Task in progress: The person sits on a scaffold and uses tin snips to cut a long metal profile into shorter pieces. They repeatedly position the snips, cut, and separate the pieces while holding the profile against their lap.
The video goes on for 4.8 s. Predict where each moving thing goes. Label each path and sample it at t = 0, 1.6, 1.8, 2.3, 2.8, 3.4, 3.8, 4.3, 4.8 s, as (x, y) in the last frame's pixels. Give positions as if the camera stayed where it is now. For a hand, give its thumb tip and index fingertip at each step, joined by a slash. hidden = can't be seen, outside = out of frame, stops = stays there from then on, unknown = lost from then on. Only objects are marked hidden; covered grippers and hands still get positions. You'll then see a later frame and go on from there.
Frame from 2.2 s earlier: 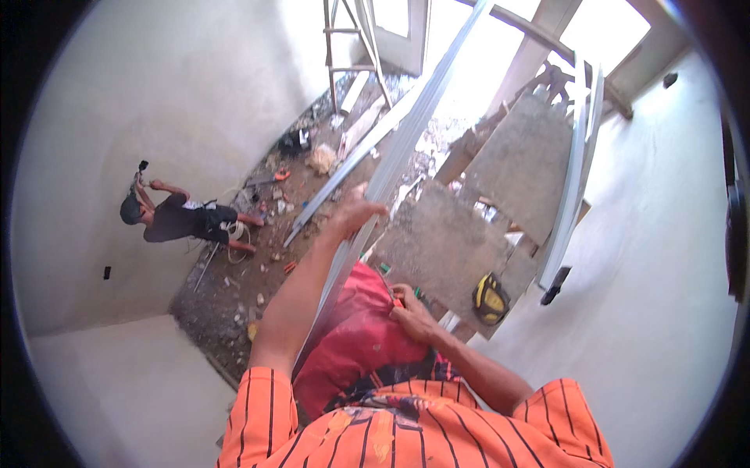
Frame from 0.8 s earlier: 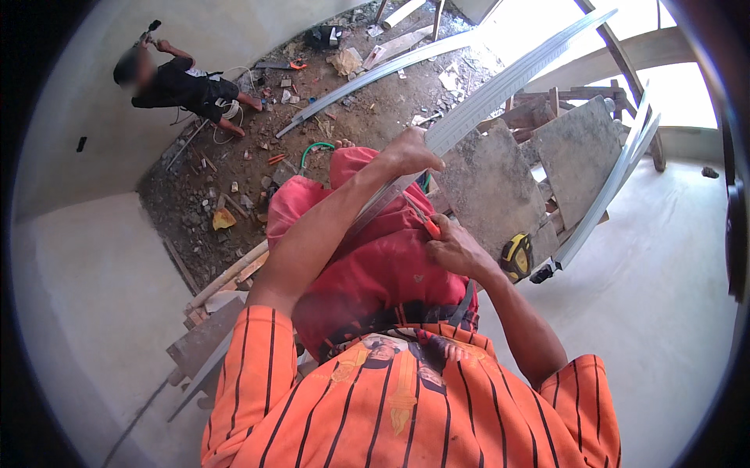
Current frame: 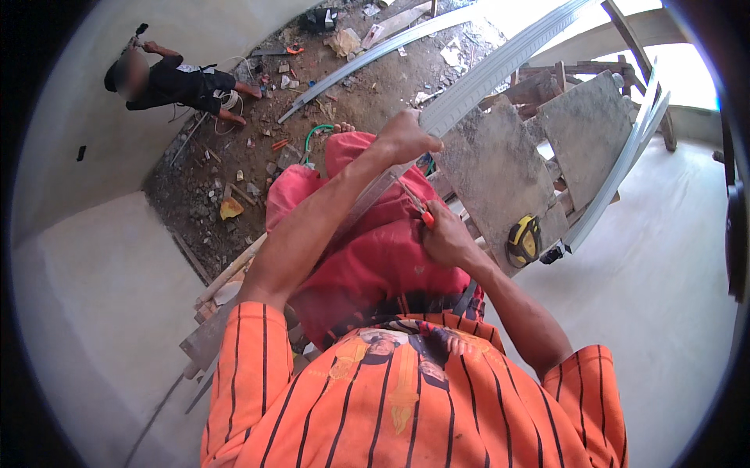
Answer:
red-handled tin snips: (421, 209) (419, 196) (417, 200) (418, 201) (426, 211) (416, 197) (417, 201) (414, 187) (417, 189)
long silver metal profile: (457, 103) (446, 98) (448, 100) (437, 106) (429, 94) (431, 101) (454, 94) (463, 84) (465, 79)
left hand: (436, 146)/(428, 132) (428, 133)/(415, 116) (430, 137)/(414, 119) (433, 142)/(423, 123) (427, 126)/(416, 108) (440, 125)/(423, 108) (457, 114)/(441, 101) (464, 107)/(450, 98) (465, 105)/(451, 98)
right hand: (425, 225)/(428, 217) (427, 216)/(430, 210) (422, 213)/(423, 211) (418, 217)/(424, 206) (433, 228)/(437, 211) (428, 218)/(435, 212) (430, 219)/(430, 213) (428, 210)/(427, 200) (428, 209)/(432, 189)

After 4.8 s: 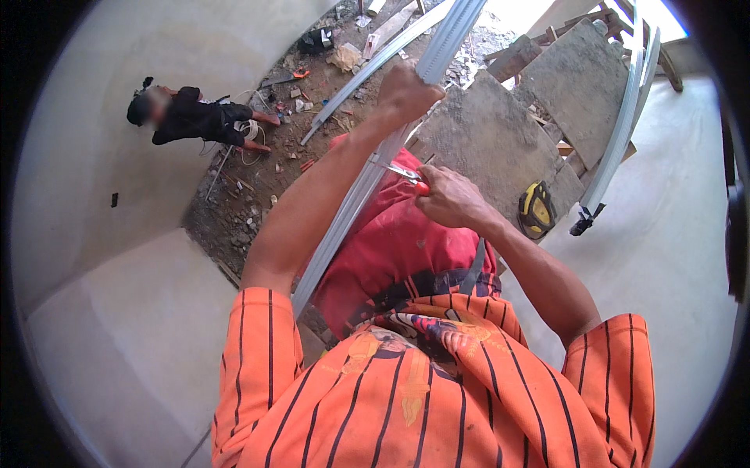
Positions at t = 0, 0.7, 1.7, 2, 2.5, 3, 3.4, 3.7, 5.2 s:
red-handled tin snips: (411, 180) (438, 190) (461, 202) (464, 202) (482, 222) (524, 217) (528, 183) hidden (495, 170)
long silver metal profile: (430, 68) (472, 70) (501, 85) (513, 87) (529, 90) (516, 59) (547, 78) (561, 53) (568, 57)
silver metal profile piece: hidden hidden hidden hidden hidden hidden hidden (288, 348) (321, 322)
left hand: (436, 92)/(424, 89) (468, 97)/(459, 87) (486, 111)/(476, 97) (499, 117)/(490, 99) (514, 130)/(502, 112) (501, 138)/(498, 135) (529, 142)/(524, 142) (522, 113)/(502, 105) (403, 51)/(404, 36)
right hand: (423, 197)/(428, 179) (443, 202)/(451, 184) (474, 219)/(471, 204) (469, 215)/(472, 202) (489, 239)/(489, 225) (508, 234)/(515, 239) (529, 153)/(503, 150) (514, 149)/(507, 145) (477, 168)/(476, 157)

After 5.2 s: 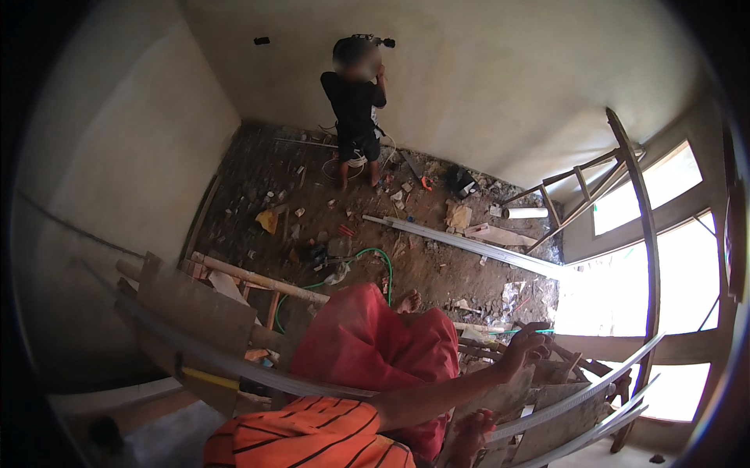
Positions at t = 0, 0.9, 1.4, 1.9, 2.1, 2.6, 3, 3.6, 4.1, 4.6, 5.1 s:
red-handled tin snips: (483, 427) (458, 417) (477, 399) (519, 392) (538, 412) (536, 437) (474, 414) (406, 379) (385, 373) (389, 373) (395, 363)
silver metal profile piece: (270, 377) (252, 373) (243, 355) (271, 349) (283, 339) (329, 294) (345, 293) (325, 282) (328, 275) (326, 281) (325, 282)
left hand: (542, 339)/(549, 328) (439, 291)/(442, 276) (212, 354)/(201, 356) (244, 345)/(250, 343) (260, 339)/(265, 335) (309, 270)/(309, 270) (335, 272)/(337, 273) (329, 292)/(334, 296) (340, 298)/(357, 298) (331, 302)/(346, 307) (341, 307)/(347, 311)
right hand: (478, 418)/(480, 410) (436, 415)/(449, 401) (449, 409)/(460, 393) (490, 405)/(504, 386) (512, 418)/(529, 397) (495, 440)/(523, 421) (430, 413)/(458, 402) (390, 397)/(401, 377) (384, 397)/(388, 384) (396, 397)/(406, 373) (403, 375)/(412, 355)

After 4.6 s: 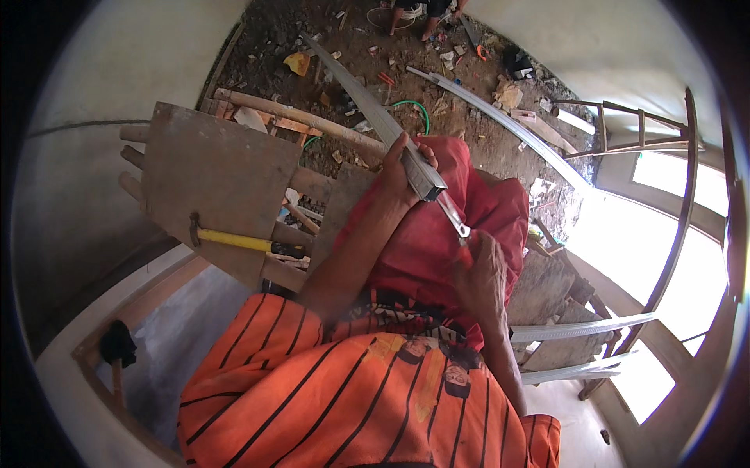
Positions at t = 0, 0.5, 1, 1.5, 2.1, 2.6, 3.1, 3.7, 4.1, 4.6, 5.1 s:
red-handled tin snips: (459, 229) (467, 219) (464, 221) (498, 228) (480, 214) (435, 185) (481, 224) (521, 230) (526, 247) (524, 290) (510, 312)
silver metal profile piece: (377, 117) (377, 118) (376, 120) (365, 114) (369, 114) (369, 116) (357, 111) (371, 304) (529, 403) (583, 181) (540, 195)
left hand: (400, 134)/(416, 142) (413, 141)/(417, 147) (404, 143)/(413, 149) (383, 140)/(404, 144) (383, 133)/(408, 139) (397, 139)/(413, 154) (388, 145)/(391, 147) (250, 336)/(344, 282) outside/(512, 429) (567, 173)/(566, 191) (528, 242)/(527, 247)
right hand: (462, 261)/(478, 234) (472, 236)/(488, 214) (472, 240)/(484, 217) (486, 252)/(492, 232) (472, 244)/(481, 218) (443, 206)/(455, 185) (472, 242)/(487, 224) (505, 250)/(503, 239) (506, 265)/(501, 255) (514, 296)/(510, 279) (499, 321)/(501, 310)

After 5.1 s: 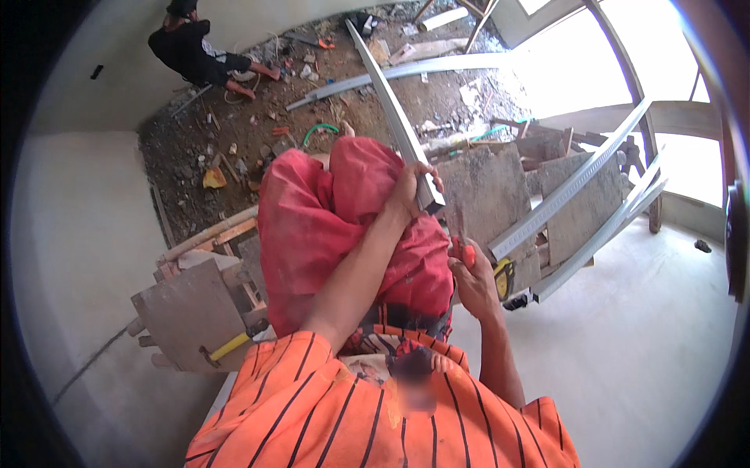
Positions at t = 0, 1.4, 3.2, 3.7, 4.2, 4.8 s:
silver metal profile piece: (397, 119) (402, 134) stops
left hand: (429, 166)/(434, 170) (444, 184)/(442, 189) stops
right hand: (456, 260)/(456, 246) (452, 259)/(453, 263) (452, 265)/(443, 253) stops

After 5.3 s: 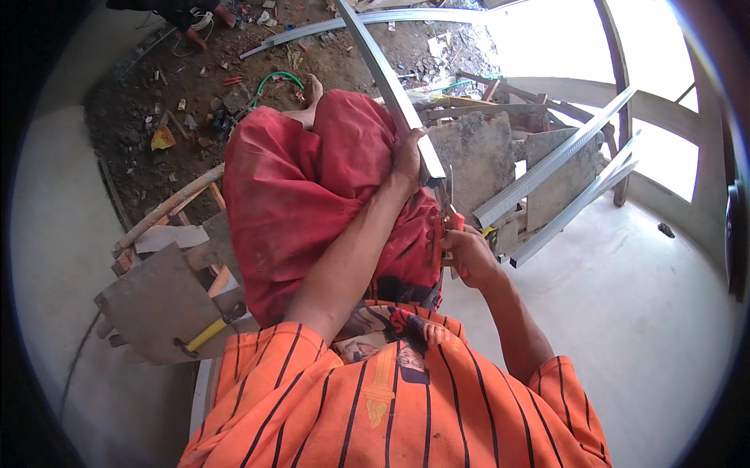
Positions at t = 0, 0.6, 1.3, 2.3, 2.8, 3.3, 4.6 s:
red-handled tin snips: (450, 216) (445, 203) (449, 206) (442, 201) (439, 198) (437, 196) (444, 219)
right hand: (444, 241)/(432, 227) (442, 227)/(432, 215) (444, 229)/(439, 221) (442, 231)/(422, 213) (437, 225)/(422, 208) (434, 217)/(418, 201) (445, 240)/(434, 236)

